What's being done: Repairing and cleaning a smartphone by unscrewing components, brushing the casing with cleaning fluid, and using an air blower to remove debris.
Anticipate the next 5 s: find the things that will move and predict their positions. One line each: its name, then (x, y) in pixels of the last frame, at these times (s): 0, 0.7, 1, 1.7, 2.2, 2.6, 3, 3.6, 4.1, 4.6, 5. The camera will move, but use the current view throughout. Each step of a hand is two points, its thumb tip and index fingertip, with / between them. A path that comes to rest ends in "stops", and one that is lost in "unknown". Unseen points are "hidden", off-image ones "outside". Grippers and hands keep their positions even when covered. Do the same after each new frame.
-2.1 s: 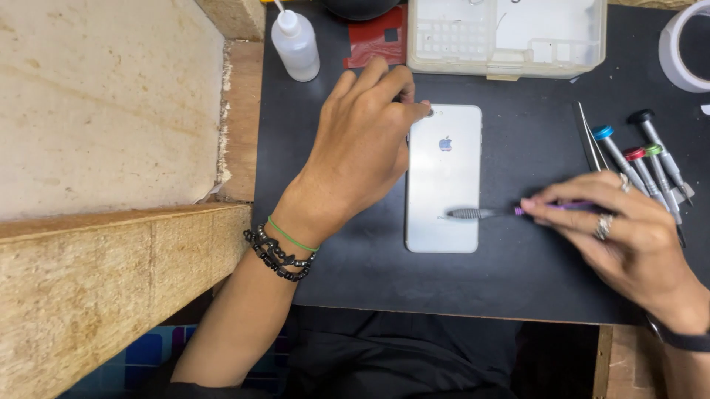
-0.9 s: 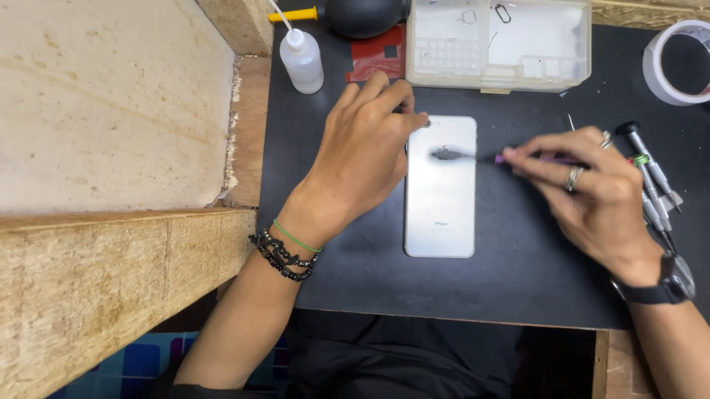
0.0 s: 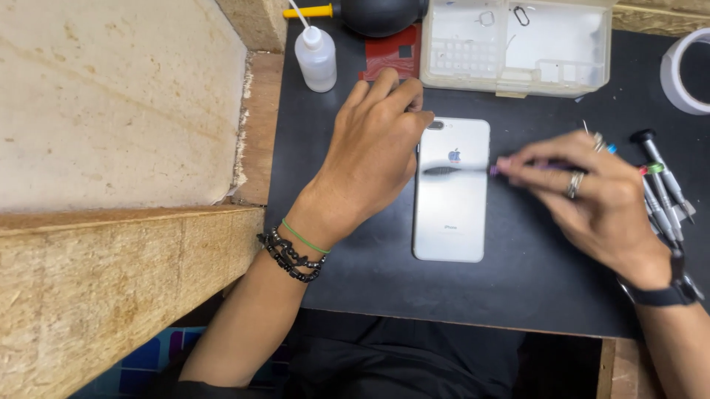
purple and black toothbrush: (498, 170) (494, 227) (498, 170) (491, 252) (507, 217) (509, 225) (524, 169) (525, 230) (540, 216) (552, 203) (551, 210)
left hand: (389, 128)/(411, 139) (391, 125)/(411, 137) (390, 128)/(430, 118) (398, 119)/(416, 131) (390, 127)/(417, 132) (388, 125)/(425, 123) (385, 127)/(434, 113) (385, 128)/(432, 115) (389, 127)/(426, 122) (395, 102)/(425, 90) (388, 67)/outside
right hand: (514, 182)/(506, 164) (521, 238)/(497, 219) (514, 190)/(502, 168) (513, 261)/(498, 241) (525, 233)/(514, 214) (533, 239)/(513, 219) (536, 191)/(527, 170) (547, 240)/(524, 220) (559, 229)/(546, 209) (568, 215)/(557, 199) (559, 207)/(553, 201)

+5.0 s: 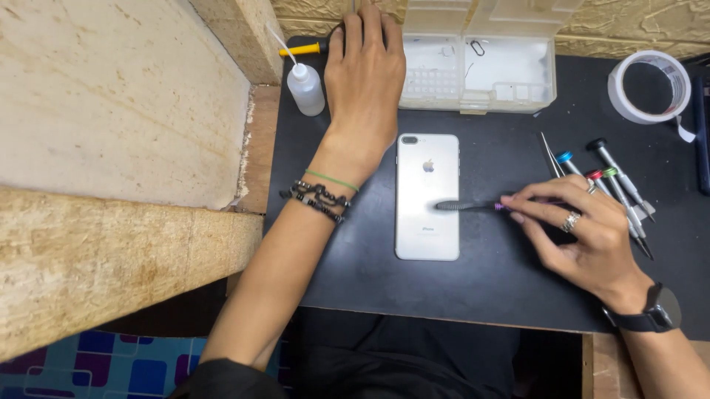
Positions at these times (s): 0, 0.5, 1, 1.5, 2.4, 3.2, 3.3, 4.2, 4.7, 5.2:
purple and black toothbrush: (504, 206) (509, 196) (505, 198) (515, 227) (513, 230) (517, 199) stops
black air blower with yellow nozzle: (336, 42) (362, 40) (381, 13) (405, 89) (327, 78) (370, 114) (388, 129) (602, 25) (510, 113) (492, 122)
left hand: (366, 93)/(379, 12) (352, 63)/(387, 6) (355, 49)/outside (407, 108)/(377, 85) (377, 106)/(318, 63) (410, 136)/(348, 94) (422, 140)/(360, 96) (404, 68)/(389, 55) (415, 112)/(413, 118) (417, 116)/(411, 134)
right hand: (514, 205)/(507, 199) (522, 203)/(516, 194) (519, 204)/(512, 193) (533, 237)/(520, 221) (530, 240)/(514, 223) (508, 202)/(518, 174) (484, 191)/(499, 156) (585, 51)/(584, 25) (499, 144)/(536, 123) (487, 136)/(521, 115)

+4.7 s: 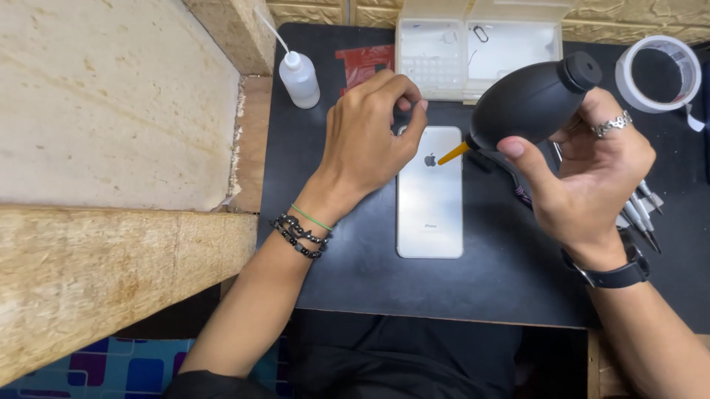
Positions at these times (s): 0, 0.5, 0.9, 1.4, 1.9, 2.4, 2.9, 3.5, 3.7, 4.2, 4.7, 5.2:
black air blower with yellow nozzle: (528, 104) (514, 115) (514, 114) (519, 118) (494, 111) (506, 111) (504, 102) (588, 75) (634, 53) (655, 39) (653, 35) (612, 49)
white and silver iPhone: (429, 192) (429, 192) (429, 192) (429, 192) (429, 192) (429, 192) (429, 192) (429, 192) (433, 192) (430, 180) (389, 191) (402, 201)
left hand: (416, 104)/(414, 110) (418, 109)/(411, 127) (419, 109)/(409, 129) (416, 108)/(408, 129) (417, 108)/(407, 128) (416, 108)/(406, 129) (415, 109)/(407, 129) (458, 193)/(403, 146) (475, 220)/(384, 143) (459, 224)/(415, 190) (377, 217)/(391, 213) (386, 229)/(388, 204)
right hand: (506, 137)/(545, 114) (493, 128)/(530, 106) (498, 126)/(527, 112) (500, 122)/(547, 95) (473, 113)/(516, 100) (478, 113)/(524, 67) (469, 121)/(517, 70) (565, 65)/(585, 77) (613, 41)/(627, 52) (638, 35)/(655, 28) (636, 33)/(655, 27) (594, 49)/(616, 48)

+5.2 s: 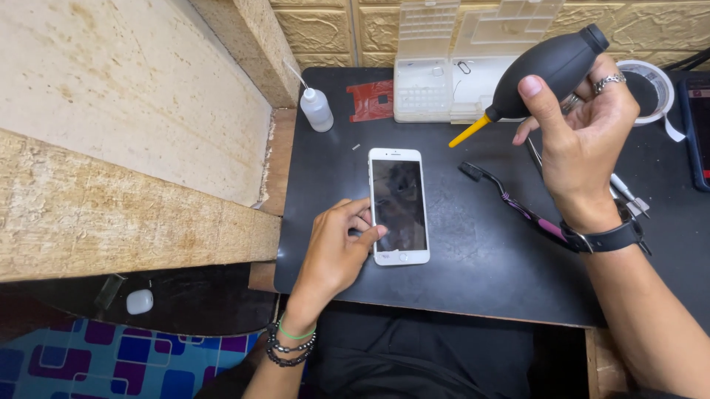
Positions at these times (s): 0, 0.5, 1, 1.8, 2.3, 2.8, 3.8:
black air blower with yellow nozzle: (543, 75) (473, 117) (441, 141) (437, 135) (432, 124) (424, 129) (423, 126)
left hand: (383, 228)/(385, 207) (377, 229)/(377, 211) (365, 135)/(371, 129) (389, 128)/(381, 144) (396, 134)/(382, 150) stops
right hand: (526, 76)/(549, 74) (448, 139)/(485, 92) (419, 145)/(451, 129) (415, 142)/(450, 124) (408, 134)/(428, 98) (404, 148)/(422, 107) (399, 151)/(424, 98)

